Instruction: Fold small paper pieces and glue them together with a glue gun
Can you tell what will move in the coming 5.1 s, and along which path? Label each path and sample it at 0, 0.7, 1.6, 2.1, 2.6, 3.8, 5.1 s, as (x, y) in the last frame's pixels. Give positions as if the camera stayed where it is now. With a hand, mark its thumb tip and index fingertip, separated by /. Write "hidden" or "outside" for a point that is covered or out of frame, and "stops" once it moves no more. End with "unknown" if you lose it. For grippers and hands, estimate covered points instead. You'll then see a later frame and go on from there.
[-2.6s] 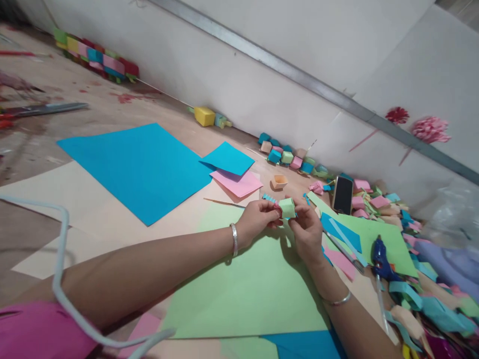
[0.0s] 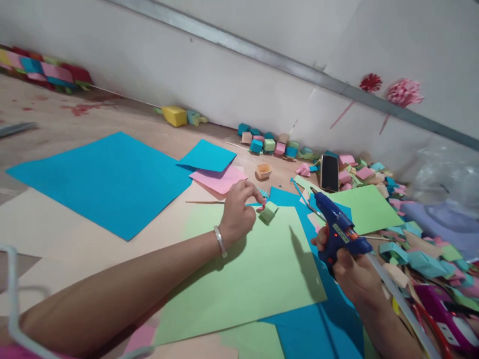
small light green paper cube: (269, 212) (269, 212) (269, 212) (269, 212) (269, 212) hidden (283, 214)
blue hot glue gun: (338, 227) (331, 232) (318, 242) (319, 244) (310, 244) (300, 243) (304, 205)
small folded pink paper piece: (261, 207) hidden (267, 215) (265, 213) (268, 214) (265, 214) (274, 216)
left hand: (253, 211)/(265, 207) (268, 217)/(268, 188) (267, 221)/(271, 212) (265, 221)/(269, 210) (266, 216)/(269, 204) (268, 218)/(269, 205) (271, 216)/(274, 217)
right hand: (345, 251)/(328, 235) (339, 249)/(318, 237) (328, 257)/(308, 247) (330, 262)/(308, 250) (320, 260)/(302, 250) (306, 256)/(293, 251) (284, 221)/(292, 215)

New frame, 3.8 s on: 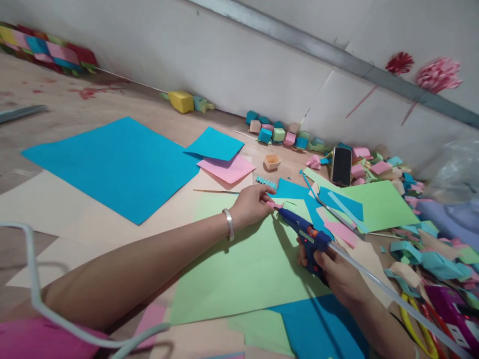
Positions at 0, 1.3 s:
blue hot glue gun: (308, 235) (314, 197)
small folded pink paper piece: (272, 205) (282, 207)
left hand: (275, 210)/(276, 196) (279, 207)/(281, 208)
right hand: (315, 249)/(300, 243) (292, 213)/(301, 208)

